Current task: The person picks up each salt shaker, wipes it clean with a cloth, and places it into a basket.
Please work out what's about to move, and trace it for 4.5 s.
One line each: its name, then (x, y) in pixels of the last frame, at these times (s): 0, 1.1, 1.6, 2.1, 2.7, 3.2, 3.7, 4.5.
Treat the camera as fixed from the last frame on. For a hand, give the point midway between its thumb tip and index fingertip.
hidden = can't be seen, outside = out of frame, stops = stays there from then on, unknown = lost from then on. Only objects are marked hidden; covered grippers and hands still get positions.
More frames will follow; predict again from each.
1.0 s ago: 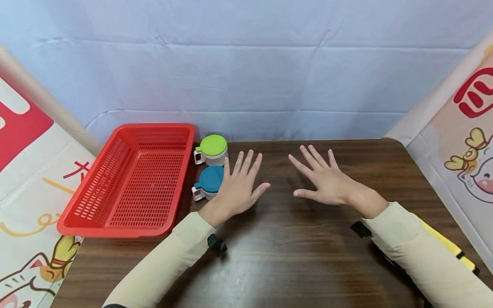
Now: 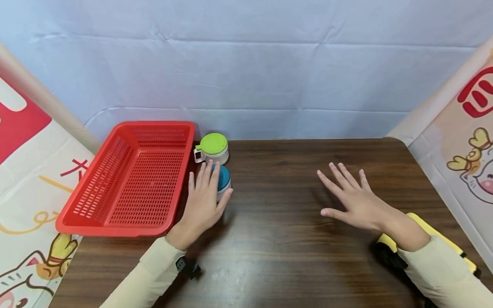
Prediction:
yellow cloth with black trim: (428, 240) (428, 240) (428, 240) (428, 240) (413, 257) stops
left hand: (231, 176) (208, 182) (204, 183) (203, 185) (203, 186) (204, 187) (203, 187) (208, 186)
right hand: (325, 191) (377, 209) (395, 221) (410, 216) (415, 223) stops

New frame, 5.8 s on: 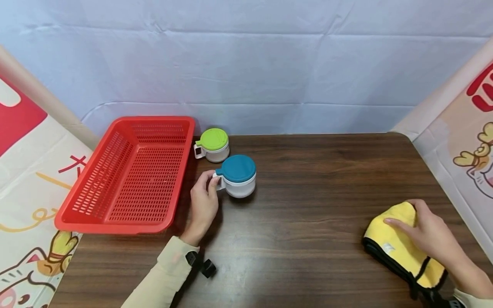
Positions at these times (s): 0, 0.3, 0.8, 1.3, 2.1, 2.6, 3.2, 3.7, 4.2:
white salt shaker with blue lid: (239, 175) (245, 174) (249, 169) (251, 168) (258, 163) (268, 160) (274, 156) (280, 148) (279, 148)
yellow cloth with black trim: (401, 246) (384, 237) (350, 222) (333, 222) (311, 213) (294, 202) (291, 193) (288, 190) (292, 189)
left hand: (225, 175) (229, 171) (233, 167) (235, 167) (242, 160) (252, 158) (259, 157) stops
right hand: (403, 209) (388, 203) (354, 198) (333, 202) (311, 189) (294, 180) (275, 173) (268, 170) (270, 169)

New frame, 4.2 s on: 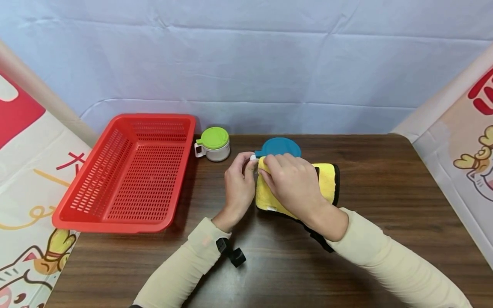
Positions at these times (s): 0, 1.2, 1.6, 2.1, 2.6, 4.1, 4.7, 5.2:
white salt shaker with blue lid: (281, 148) (274, 155) (272, 156) (271, 157) (271, 157) hidden (273, 159) (272, 158)
yellow cloth with black trim: (294, 189) (303, 190) (311, 188) (316, 186) (319, 184) (323, 167) (327, 170) (322, 177)
right hand: (272, 169) (280, 168) (290, 166) (297, 165) (301, 163) (307, 145) (313, 148) (309, 155)

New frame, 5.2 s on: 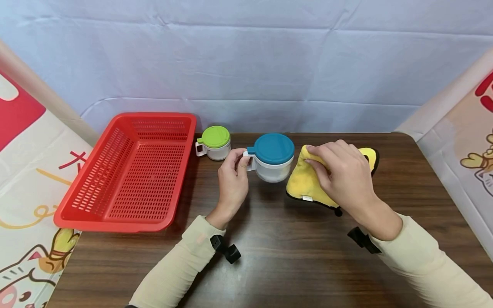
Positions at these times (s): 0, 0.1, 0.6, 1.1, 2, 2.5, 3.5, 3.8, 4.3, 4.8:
white salt shaker with blue lid: (273, 157) (273, 157) (275, 155) (277, 147) (277, 147) (276, 155) stops
yellow cloth with black trim: (325, 176) (323, 177) (303, 189) (289, 188) (295, 188) (304, 191) (321, 184) (323, 180) (325, 172) (328, 168)
right hand: (312, 154) (309, 156) (284, 170) (263, 169) (271, 166) (283, 168) (304, 158) (306, 154) (306, 146) (311, 142)

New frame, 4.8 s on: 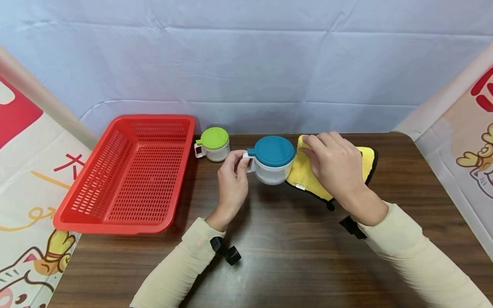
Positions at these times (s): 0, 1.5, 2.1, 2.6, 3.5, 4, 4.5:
white salt shaker with blue lid: (273, 159) (280, 147) (279, 146) (277, 150) (275, 159) stops
yellow cloth with black trim: (326, 169) (290, 188) (292, 187) (294, 191) (314, 189) (319, 181) (322, 171)
right hand: (309, 143) (264, 165) (269, 163) (272, 167) (299, 160) (308, 152) (313, 143)

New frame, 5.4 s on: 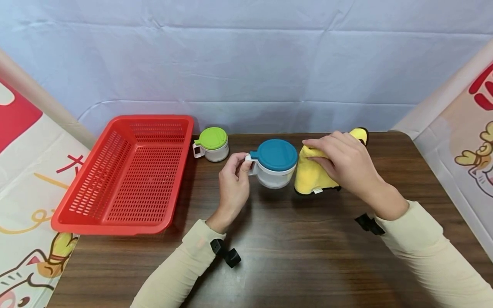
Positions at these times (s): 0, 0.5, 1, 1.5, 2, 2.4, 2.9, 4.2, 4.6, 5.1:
yellow cloth with black trim: (322, 166) (319, 162) (314, 158) (310, 148) (304, 138) (298, 126) (290, 120) (300, 140) (324, 154) (322, 166)
right hand: (312, 148) (308, 145) (306, 140) (303, 137) (290, 135) (281, 135) (270, 141) (294, 127) (316, 139) (315, 152)

